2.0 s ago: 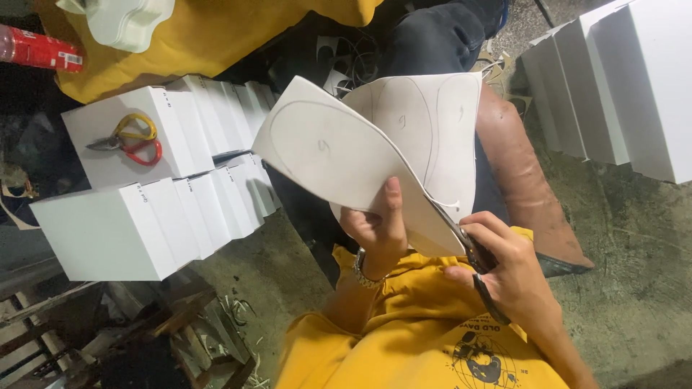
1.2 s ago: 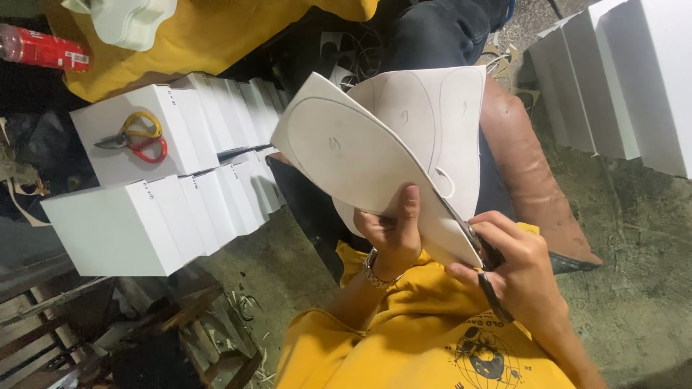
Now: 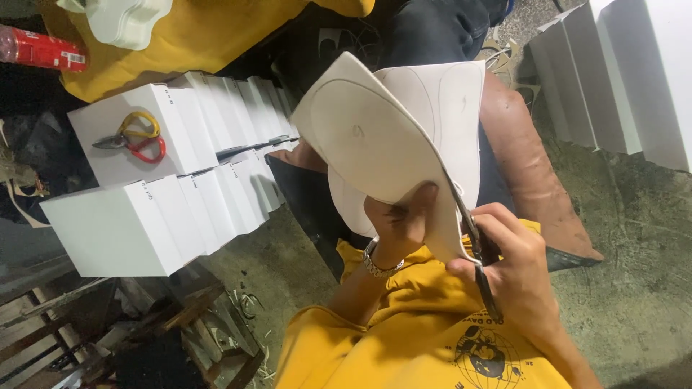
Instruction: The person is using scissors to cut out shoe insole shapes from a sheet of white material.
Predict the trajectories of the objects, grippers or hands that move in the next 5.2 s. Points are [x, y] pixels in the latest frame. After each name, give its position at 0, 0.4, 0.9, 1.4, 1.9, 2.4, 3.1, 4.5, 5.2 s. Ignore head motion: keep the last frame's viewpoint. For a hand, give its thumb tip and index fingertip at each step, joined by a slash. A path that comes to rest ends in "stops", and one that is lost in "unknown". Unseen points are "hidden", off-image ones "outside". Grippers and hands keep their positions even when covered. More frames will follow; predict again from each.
large black-handled scissors: [474, 237] [475, 231] [478, 220] [478, 221] [477, 217] [490, 224] [500, 251] [456, 255] [463, 257]
white piece with one traced insole outline: [389, 160] [398, 158] [405, 152] [408, 148] [409, 149] [373, 146] [332, 152] [360, 180] [372, 185]
left hand: [435, 188]/[422, 190] [438, 188]/[425, 187] [448, 187]/[431, 161] [442, 188]/[429, 156] [448, 191]/[440, 175] [386, 172]/[380, 145] [361, 177]/[365, 198] [378, 193]/[370, 179] [399, 207]/[372, 196]
right hand: [447, 266]/[466, 237] [442, 255]/[469, 237] [451, 249]/[469, 221] [455, 258]/[464, 221] [443, 245]/[478, 224] [493, 253]/[466, 229] [482, 280]/[473, 255] [432, 271]/[451, 260] [436, 277]/[466, 266]

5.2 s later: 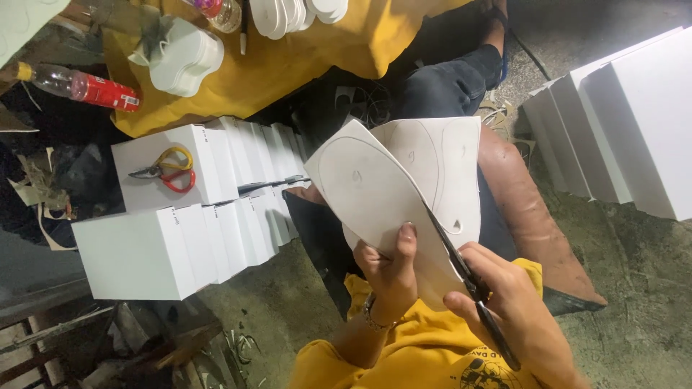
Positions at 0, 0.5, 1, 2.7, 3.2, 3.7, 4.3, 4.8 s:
large black-handled scissors: [469, 280] [466, 273] [467, 265] [478, 255] [481, 255] [486, 255] stops
white piece with one traced insole outline: [387, 214] [396, 212] [403, 205] [418, 206] [423, 213] [424, 215] [428, 219] [431, 224]
left hand: [411, 233]/[386, 224] [418, 235]/[383, 220] [426, 240]/[390, 221] [403, 211]/[402, 204] [392, 219]/[433, 210] [436, 237]/[433, 214] [450, 246]/[416, 208] [447, 243]/[445, 229]
right hand: [445, 296]/[472, 290] [435, 283]/[471, 283] [437, 285]/[475, 278] [444, 286]/[491, 274] [449, 293]/[492, 272] [454, 290]/[501, 273] stops

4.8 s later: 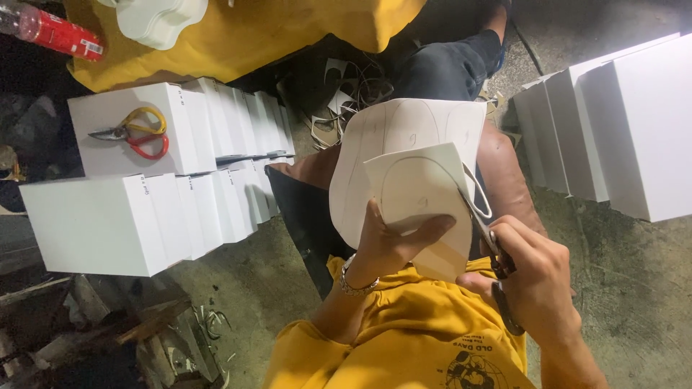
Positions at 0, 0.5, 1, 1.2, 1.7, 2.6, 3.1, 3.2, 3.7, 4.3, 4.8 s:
large black-handled scissors: [493, 245] [494, 242] [491, 244] [492, 243] [496, 246] [503, 241] [514, 241] [517, 241] [528, 245] [535, 245] [541, 245]
white piece with one traced insole outline: [427, 212] [429, 217] [433, 220] [431, 220] [436, 226] [437, 235] [437, 240] [439, 241] [442, 248] [436, 253] [427, 256]
left hand: [439, 231]/[444, 217] [448, 243]/[432, 192] [445, 216]/[423, 186] [441, 220]/[413, 184] [448, 228]/[435, 197] [452, 227]/[455, 202] [459, 233]/[461, 217] [464, 235]/[468, 216] [467, 240]/[465, 234] [471, 238]/[475, 231] [473, 242]/[473, 234]
right hand: [456, 282]/[505, 265] [458, 278]/[510, 262] [456, 286]/[498, 258] [457, 281]/[503, 261] [459, 280]/[502, 253] [469, 291]/[510, 255] [482, 296]/[528, 251] [482, 294]/[531, 249] [495, 299]/[548, 258] [503, 304]/[555, 252] [507, 300]/[568, 255]

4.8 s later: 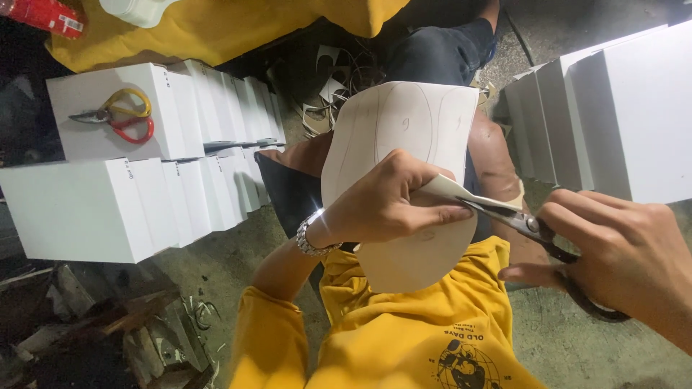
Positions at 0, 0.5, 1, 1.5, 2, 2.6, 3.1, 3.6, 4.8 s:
large black-handled scissors: [533, 226] [552, 208] [514, 224] [511, 223] [520, 221] [517, 217] [525, 218] [523, 215] [517, 215]
white piece with one traced insole outline: [422, 236] [427, 214] [411, 168] [403, 186] [403, 180] [388, 169] [388, 165] [390, 159] [383, 158]
left hand: [467, 220]/[468, 213] [360, 195]/[392, 181] [466, 201]/[446, 169] [469, 199]/[453, 185] [477, 207]/[469, 211] [461, 201]/[441, 170] [465, 209]/[459, 188] [469, 221]/[450, 172] [437, 187]/[441, 183]
right hand: [499, 281]/[559, 236] [505, 255]/[562, 220] [470, 263]/[501, 198] [464, 271]/[495, 213] [475, 272]/[524, 236] [475, 267]/[524, 227] [481, 270]/[532, 226] [481, 270]/[530, 224] [472, 265]/[522, 218]

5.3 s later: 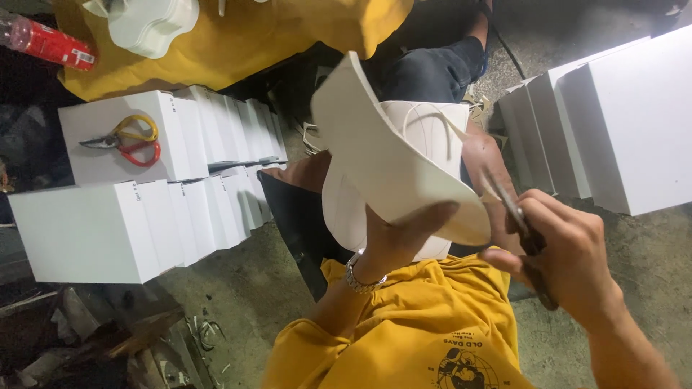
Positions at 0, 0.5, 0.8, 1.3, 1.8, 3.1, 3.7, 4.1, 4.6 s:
large black-handled scissors: [522, 225] [491, 246] [482, 246] [480, 252] [479, 252] [476, 248] [470, 246] stops
white piece with one traced insole outline: [387, 168] [401, 188] [387, 189] [389, 191] [394, 196] [403, 198] [406, 198] [407, 200] [413, 200]
left hand: [439, 230]/[424, 173] [424, 216]/[393, 188] [420, 222]/[400, 210] [421, 225]/[401, 205] [427, 235]/[397, 208] [432, 229]/[422, 212] [408, 199]/[405, 193] [413, 198]/[411, 211] [420, 201]/[419, 208]
right hand: [479, 260]/[522, 237] [454, 244]/[482, 248] [450, 284]/[478, 248] [447, 283]/[494, 265] [450, 292]/[491, 266] [444, 279]/[487, 261] [432, 272]/[478, 259] [433, 279]/[477, 261] [429, 274]/[476, 261]

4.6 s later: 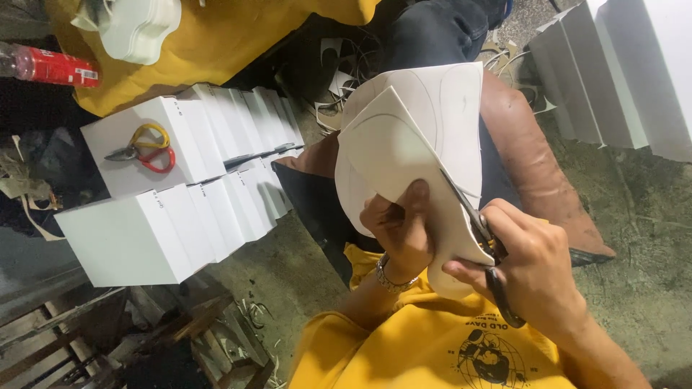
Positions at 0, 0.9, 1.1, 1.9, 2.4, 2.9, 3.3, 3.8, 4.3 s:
large black-handled scissors: [484, 233] [489, 229] [491, 226] [494, 227] [495, 226] [499, 224] [505, 221] [509, 218] [513, 215]
white piece with one traced insole outline: [416, 186] [426, 183] [429, 182] [434, 183] [438, 184] [441, 186] [444, 188] [449, 190] [454, 190]
left hand: [422, 187]/[424, 192] [434, 187]/[435, 205] [437, 186]/[433, 208] [441, 193]/[441, 210] [448, 195]/[450, 209] [452, 198]/[452, 218] [457, 200]/[456, 215] [459, 206]/[462, 200] [457, 173]/[447, 178]
right hand: [441, 263]/[496, 245] [446, 267]/[502, 248] [454, 278]/[502, 245] [458, 280]/[497, 238] [454, 270]/[512, 246] [459, 274]/[514, 244] [465, 269]/[521, 240] [464, 263]/[529, 240] [468, 263]/[531, 241]

